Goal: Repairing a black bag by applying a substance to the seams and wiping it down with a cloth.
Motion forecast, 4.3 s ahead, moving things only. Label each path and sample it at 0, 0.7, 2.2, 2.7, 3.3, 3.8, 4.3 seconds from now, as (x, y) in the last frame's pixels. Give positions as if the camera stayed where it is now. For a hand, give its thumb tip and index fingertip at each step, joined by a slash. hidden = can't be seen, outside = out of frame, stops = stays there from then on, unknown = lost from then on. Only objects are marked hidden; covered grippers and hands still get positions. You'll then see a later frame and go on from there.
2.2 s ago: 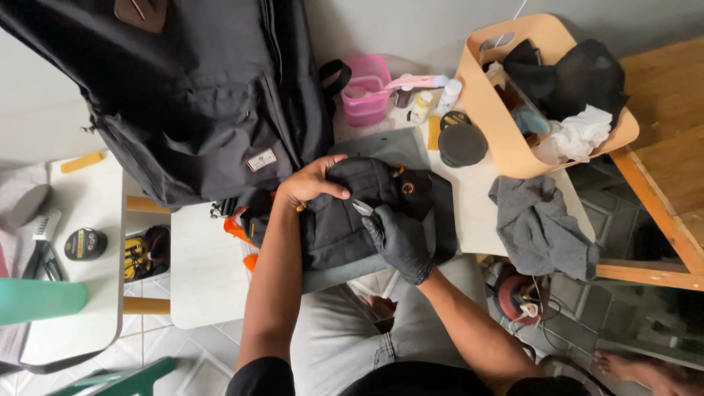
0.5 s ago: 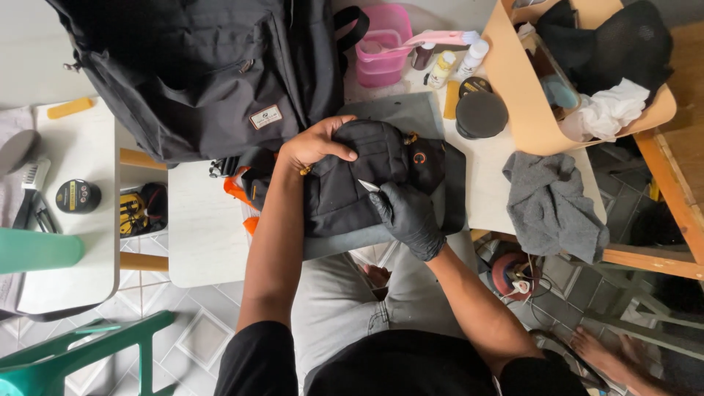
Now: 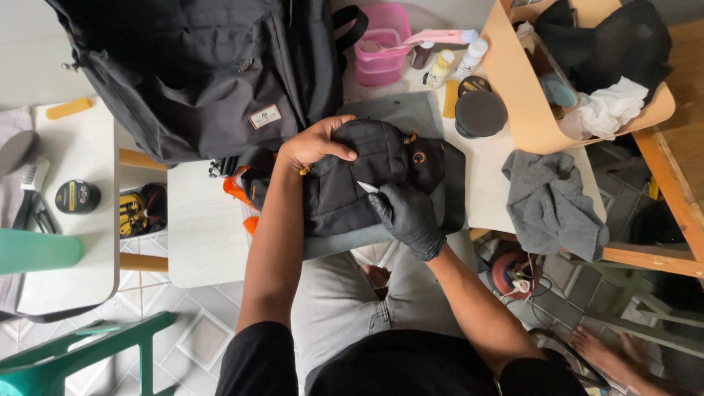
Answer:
small metal thread snips: (373, 190) (376, 187) (374, 181) (373, 183) (374, 183) (374, 183) (392, 182)
right hand: (375, 198)/(379, 192) (377, 196)/(381, 189) (372, 190)/(379, 182) (373, 191)/(379, 183) (372, 190)/(377, 184) (373, 190)/(378, 185) (388, 188)/(397, 184)

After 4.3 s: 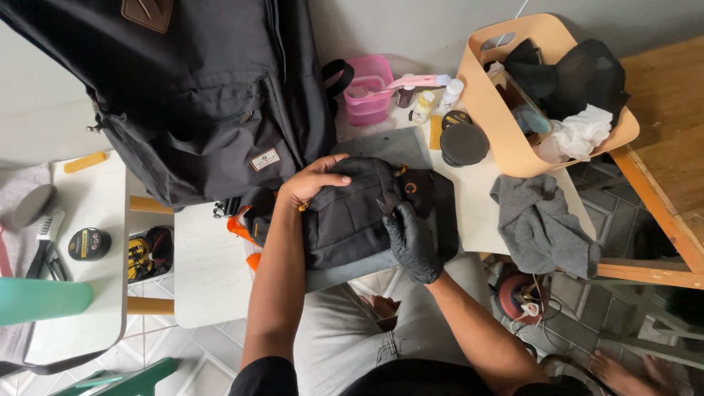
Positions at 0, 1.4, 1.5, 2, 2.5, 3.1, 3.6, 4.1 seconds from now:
small metal thread snips: (388, 212) (348, 247) (344, 286) (365, 278) (318, 197) (359, 169) (430, 163) (378, 262)
left hand: (351, 182)/(358, 168) (364, 183)/(367, 173) (362, 183)/(365, 175) (362, 183)/(366, 173) (315, 146)/(359, 170) (339, 193)/(360, 172) (339, 185)/(353, 173) (344, 193)/(334, 184)
right hand: (385, 219)/(393, 214) (350, 242)/(346, 228) (340, 298)/(329, 279) (349, 281)/(346, 280) (315, 201)/(327, 193) (342, 185)/(356, 183) (413, 170)/(427, 172) (374, 253)/(374, 248)

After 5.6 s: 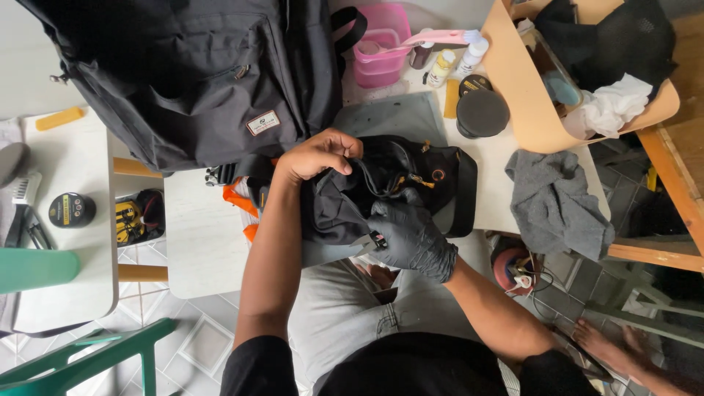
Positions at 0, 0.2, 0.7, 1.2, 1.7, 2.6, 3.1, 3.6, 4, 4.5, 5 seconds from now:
small metal thread snips: (370, 243) (378, 244) (420, 239) (395, 206) (453, 192) (460, 187) (457, 191) (454, 188) (453, 191) (446, 188) (445, 189)
left hand: (352, 171)/(349, 164) (352, 165)/(345, 159) (338, 146)/(350, 143) (349, 165)/(359, 159) (371, 176)/(363, 166) (366, 149)/(362, 144) (404, 176)/(412, 157) (401, 160)/(390, 154) (395, 164)/(389, 151) (390, 160)/(385, 147) (383, 159)/(384, 145)
right hand: (369, 241)/(374, 234) (372, 236)/(380, 235) (387, 208)/(407, 213) (385, 202)/(395, 199) (420, 189)/(435, 187) (419, 183)/(434, 178) (423, 200)/(440, 194) (417, 179)/(431, 177) (412, 177)/(430, 168) (415, 183)/(429, 174) (417, 184)/(424, 182)

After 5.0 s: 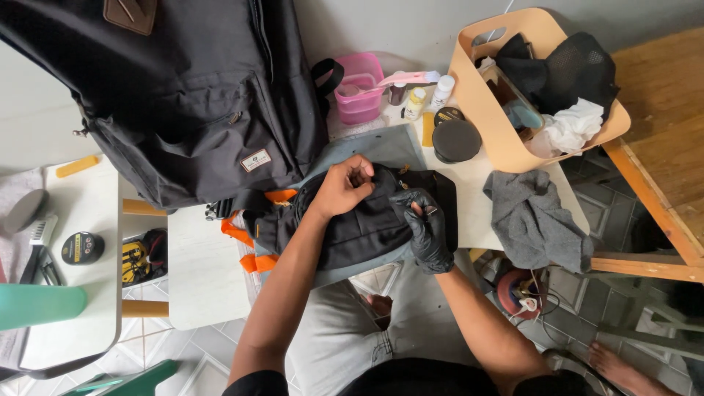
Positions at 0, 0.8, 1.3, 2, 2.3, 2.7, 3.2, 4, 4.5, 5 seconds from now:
small metal thread snips: (429, 210) (427, 209) (398, 173) stops
left hand: (371, 185)/(371, 173) (370, 189)/(378, 173) (379, 190)/(388, 178) (377, 189)/(375, 181) (377, 189)/(372, 181) (373, 186)/(370, 182) (371, 185)/(367, 185) (367, 184)/(367, 185) (377, 198)/(387, 184) (380, 190)/(387, 179)
right hand: (403, 206)/(409, 205) (394, 202)/(404, 196) (393, 166)/(385, 166) (388, 178)/(401, 181) stops

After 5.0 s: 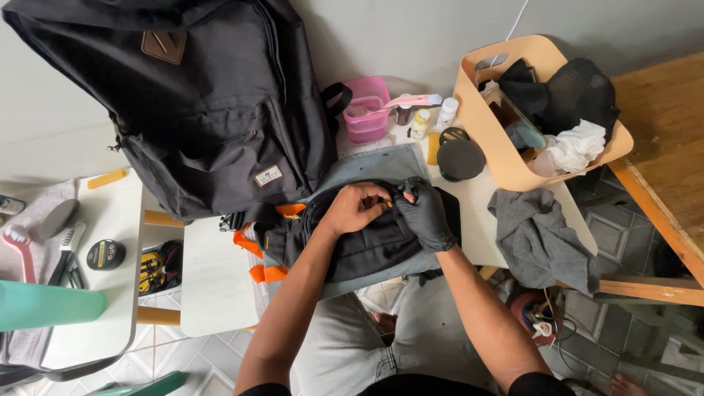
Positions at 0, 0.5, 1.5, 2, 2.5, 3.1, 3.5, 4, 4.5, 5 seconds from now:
small metal thread snips: (408, 192) (409, 192) (411, 188) (410, 189) (410, 188) (411, 190) (412, 189) (407, 189) (408, 188) (443, 173)
left hand: (384, 206)/(391, 196) (385, 197)/(390, 194) (387, 196)/(387, 200) (386, 205)/(385, 202) (381, 198)/(379, 193) (376, 199)/(378, 197) (379, 199)/(380, 191) (377, 204)/(379, 192) (306, 213)/(300, 205) (290, 212)/(290, 209)
right hand: (398, 196)/(405, 199) (400, 196)/(406, 199) (400, 195)/(406, 197) (398, 194)/(405, 197) (401, 191)/(406, 196) (400, 193)/(407, 197) (402, 191)/(406, 194) (401, 195)/(406, 197) (399, 192)/(404, 197) (417, 179)/(421, 176)

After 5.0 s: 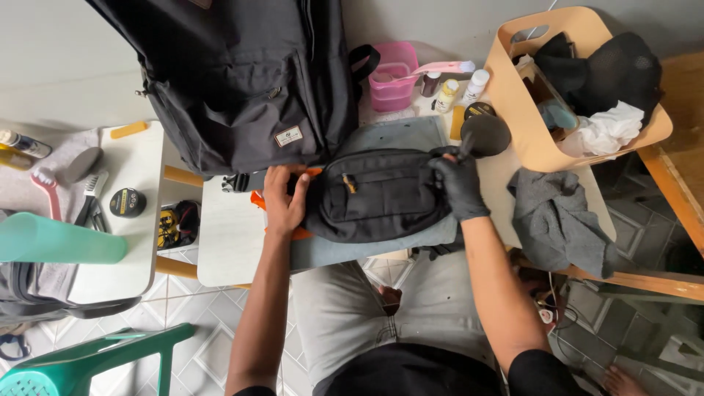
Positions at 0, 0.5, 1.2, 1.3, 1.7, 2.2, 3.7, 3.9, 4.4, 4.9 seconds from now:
small black sling bag: (377, 195) (390, 193) (389, 196) (395, 205) (409, 260) (379, 195) (353, 182) (354, 180) (341, 172) (347, 160)
small metal thread snips: (462, 150) (404, 166) (496, 139) (515, 136) (509, 119) (417, 69) (508, 184) (537, 193) (487, 203) (420, 201)
left hand: (306, 174)/(305, 171) (329, 191)/(325, 176) (287, 195)/(284, 162) (256, 197)/(277, 153) (317, 239)/(380, 219) (324, 156)/(340, 158) (301, 168)/(342, 146) (301, 168)/(347, 146) (279, 159)/(322, 133) (287, 143)/(322, 120)
right hand: (434, 154)/(438, 151) (390, 168)/(394, 153) (413, 145)/(426, 157) (422, 141)/(434, 151) (433, 138)/(435, 145) (441, 91)/(431, 94) (435, 211)/(465, 208) (468, 206)/(497, 207) (437, 212)/(469, 215) (386, 205)/(412, 209)

